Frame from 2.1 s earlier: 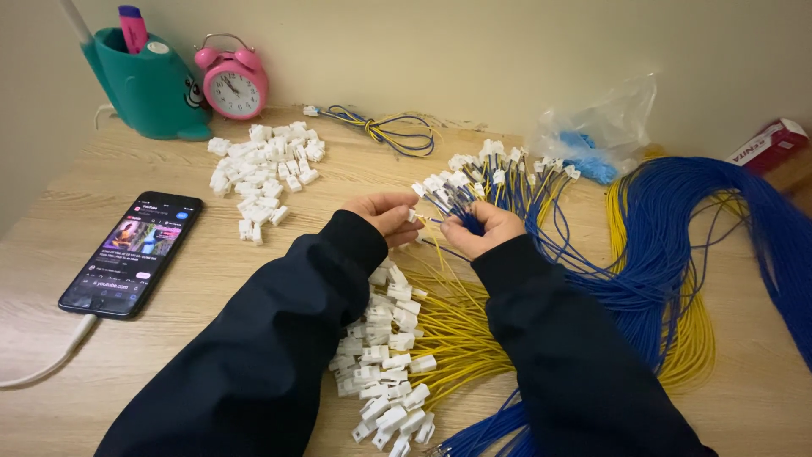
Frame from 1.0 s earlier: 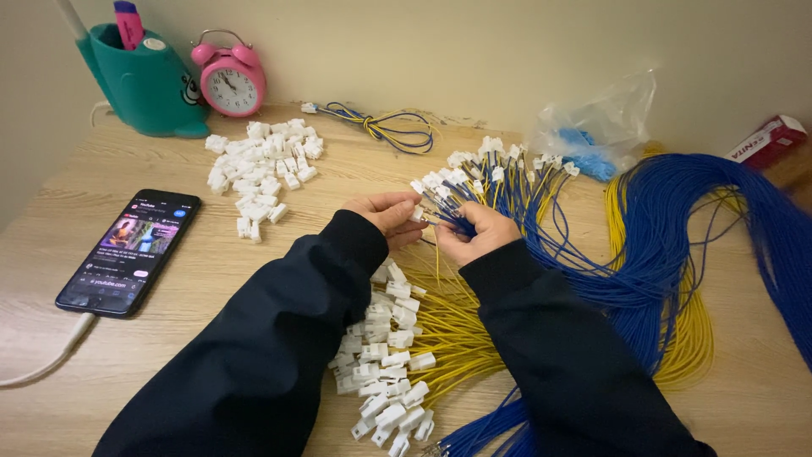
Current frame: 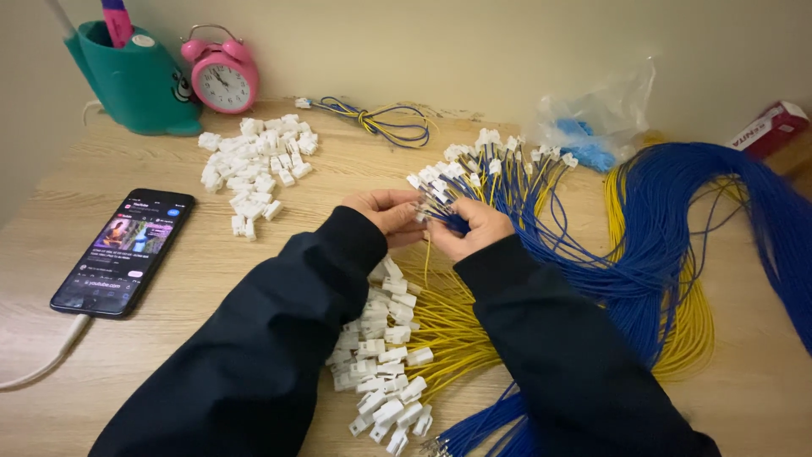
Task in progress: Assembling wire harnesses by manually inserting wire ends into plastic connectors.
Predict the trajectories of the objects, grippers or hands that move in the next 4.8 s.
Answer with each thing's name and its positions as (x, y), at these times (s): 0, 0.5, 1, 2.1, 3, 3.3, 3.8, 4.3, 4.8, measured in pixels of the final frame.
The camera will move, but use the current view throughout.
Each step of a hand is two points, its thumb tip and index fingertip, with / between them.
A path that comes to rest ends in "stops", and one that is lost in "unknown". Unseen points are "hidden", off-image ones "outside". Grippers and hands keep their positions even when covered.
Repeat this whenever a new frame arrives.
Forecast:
small bunch of blue wires: (453, 221) (435, 235) (444, 226) (463, 213) stops
white connector with yellow wire: (420, 212) (405, 236) (426, 224) stops
white connector with yellow wire: hidden hidden (395, 235) hidden (403, 201) (406, 202) (409, 201) (412, 203) (415, 205)
left hand: (420, 211)/(423, 200) (407, 209)/(403, 196) (392, 234)/(386, 209) (407, 210)/(407, 198) (400, 194)/(404, 187) (401, 199)/(404, 189) (403, 200)/(403, 185) (406, 203)/(405, 186) (410, 205)/(408, 187)
right hand: (434, 221)/(447, 221) (412, 247)/(415, 247) (430, 231)/(433, 234) (443, 222)/(451, 218) (443, 218)/(452, 224) stops

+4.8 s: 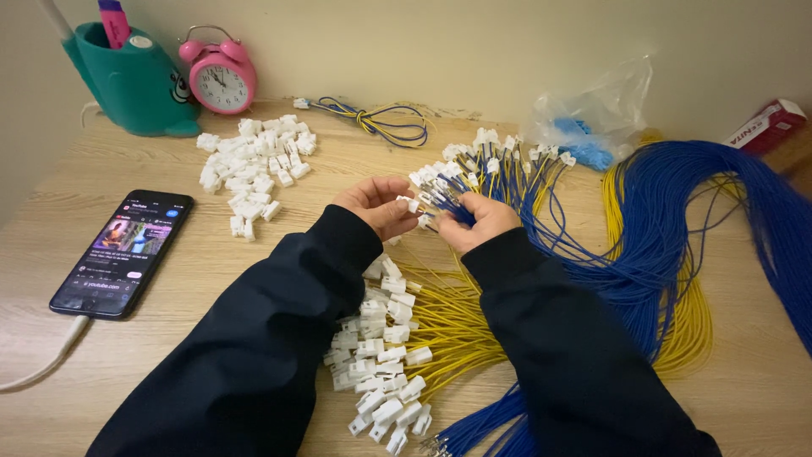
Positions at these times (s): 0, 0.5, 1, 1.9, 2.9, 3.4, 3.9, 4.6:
small bunch of blue wires: (459, 213) (457, 219) (453, 207) (440, 219) (458, 220) (463, 219) (462, 217) (456, 223)
left hand: (407, 205)/(405, 186) (410, 206)/(410, 191) (411, 208)/(406, 192) (395, 242)/(403, 223) (399, 218)/(407, 206) (398, 218)/(406, 207) (398, 220)/(405, 205) (406, 220)/(411, 206)
right hand: (444, 218)/(454, 222) (440, 222)/(446, 223) (438, 208)/(445, 209) (428, 226)/(433, 239) (440, 223)/(448, 228) (441, 227)/(447, 226) (448, 225)/(453, 225) (437, 228)/(444, 228)

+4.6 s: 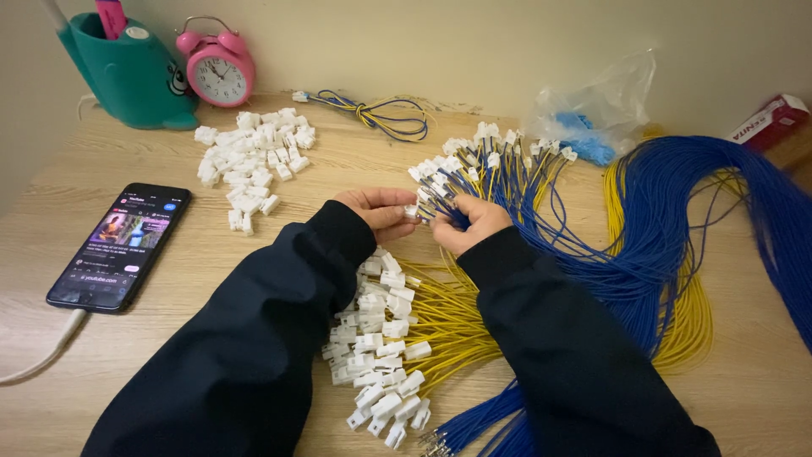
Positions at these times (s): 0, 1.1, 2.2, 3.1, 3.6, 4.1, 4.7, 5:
small bunch of blue wires: (457, 217) (452, 215) (429, 243) (448, 227) (454, 218) (439, 209) (449, 220) (449, 221)
white connector with yellow wire: hidden hidden hidden (393, 224) (397, 206) (394, 214) stops
white connector with yellow wire: hidden hidden hidden (363, 225) (394, 217) (387, 230) stops
left hand: (406, 215)/(411, 200) (409, 215)/(417, 202) (390, 230)/(390, 204) (391, 235)/(390, 214) (391, 211)/(385, 197) (390, 214)/(390, 207) stops
right hand: (438, 222)/(445, 223) (432, 218)/(439, 218) (427, 256)/(424, 232) (428, 237)/(435, 227) (433, 227)/(443, 221) (428, 218)/(433, 216) (431, 228)/(436, 224) (432, 230)/(437, 227)

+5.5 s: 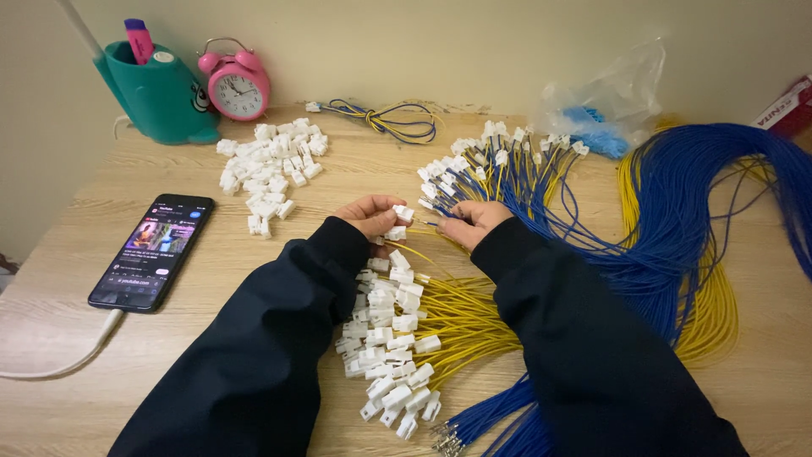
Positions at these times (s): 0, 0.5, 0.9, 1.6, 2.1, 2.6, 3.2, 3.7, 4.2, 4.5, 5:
small bunch of blue wires: (458, 217) (465, 214) (464, 215) (462, 217) (454, 219) (448, 219) (446, 201) (435, 218) (455, 216) stops
right hand: (440, 224)/(449, 225) (448, 222)/(451, 216) (444, 225)/(446, 218) (439, 228)/(443, 221) (436, 225)/(440, 219) (430, 229)/(435, 223) (434, 209)/(438, 210) (430, 226)/(434, 225) (433, 222)/(440, 221) stops

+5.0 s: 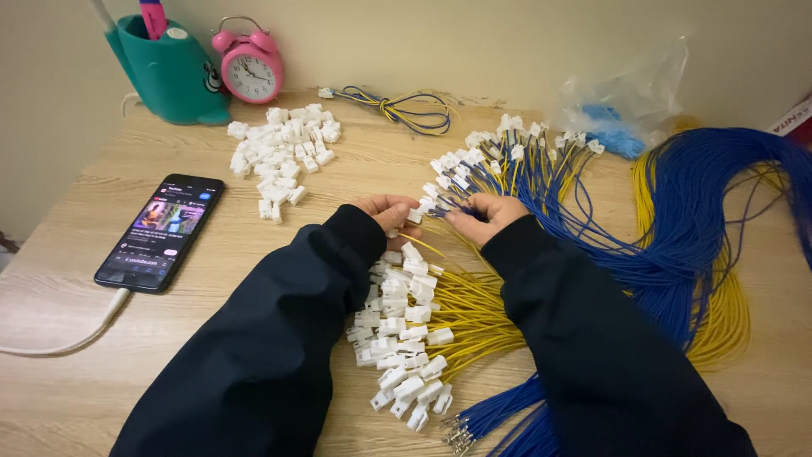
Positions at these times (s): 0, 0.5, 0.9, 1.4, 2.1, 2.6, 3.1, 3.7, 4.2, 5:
small bunch of blue wires: (469, 212) (474, 213) (474, 215) (473, 214) (465, 216) (462, 218) (461, 219) (461, 218) (454, 216) (446, 213)

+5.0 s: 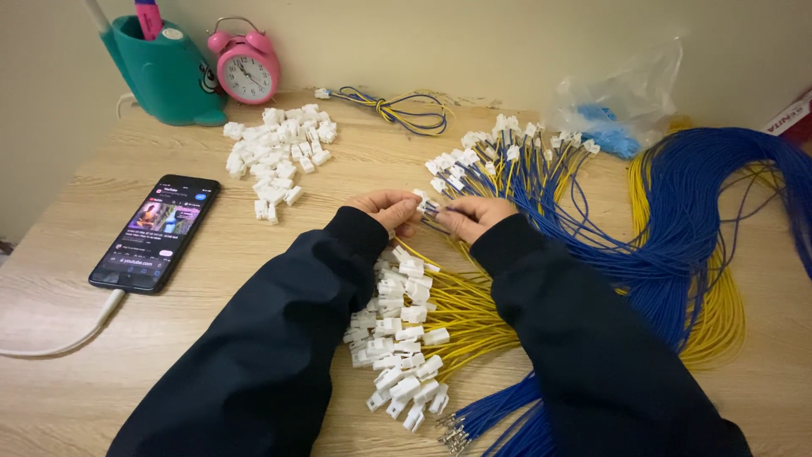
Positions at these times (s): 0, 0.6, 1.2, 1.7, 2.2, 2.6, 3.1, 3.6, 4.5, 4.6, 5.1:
small bunch of blue wires: (443, 212) (454, 215) (461, 215) (459, 217) (456, 220) (454, 219) (443, 206) (443, 209) (449, 207) stops
white connector with yellow wire: hidden (402, 210) (407, 208) (411, 208) (417, 211) (421, 215) (416, 208) (415, 204) (420, 200) (421, 201) hidden
white connector with yellow wire: hidden (390, 229) (387, 228) (388, 227) hidden hidden hidden (390, 209) (399, 209) (403, 210) (416, 211)
left hand: (414, 203)/(415, 199) (397, 196)/(407, 196) (400, 198)/(406, 193) (408, 198)/(409, 194) (415, 202)/(416, 198) (417, 207)/(416, 200) (405, 197)/(405, 193) (405, 216)/(400, 180) (420, 216)/(413, 195) (420, 217)/(416, 200) (411, 207)/(417, 200)

